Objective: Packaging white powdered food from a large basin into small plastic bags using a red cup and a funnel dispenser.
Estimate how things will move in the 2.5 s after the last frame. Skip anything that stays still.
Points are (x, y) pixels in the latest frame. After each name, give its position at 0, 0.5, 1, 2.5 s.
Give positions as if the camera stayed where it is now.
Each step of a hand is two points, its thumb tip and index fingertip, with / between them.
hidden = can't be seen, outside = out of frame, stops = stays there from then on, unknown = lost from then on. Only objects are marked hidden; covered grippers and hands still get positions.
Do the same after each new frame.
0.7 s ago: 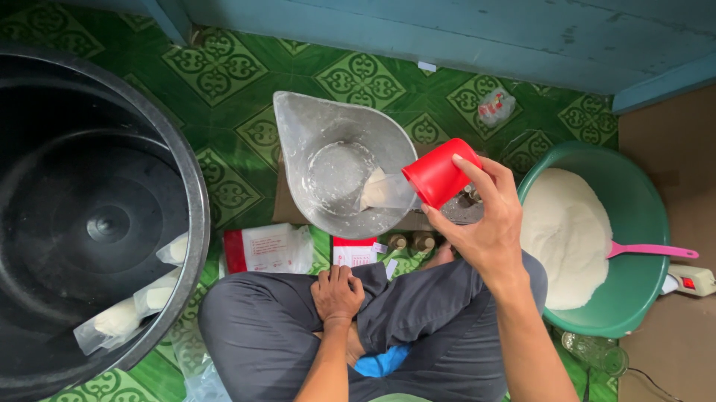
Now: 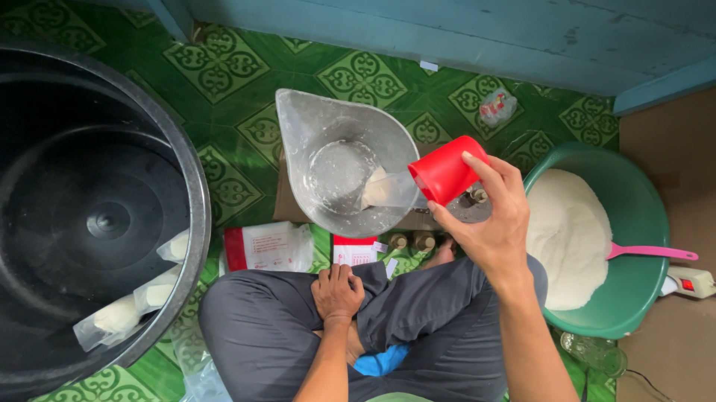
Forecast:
red plastic cup: (446, 170) (444, 169) (442, 169) (634, 239)
right hand: (429, 203)/(466, 153) (426, 203)/(460, 155) (425, 203)/(457, 157) (600, 251)/(648, 237)

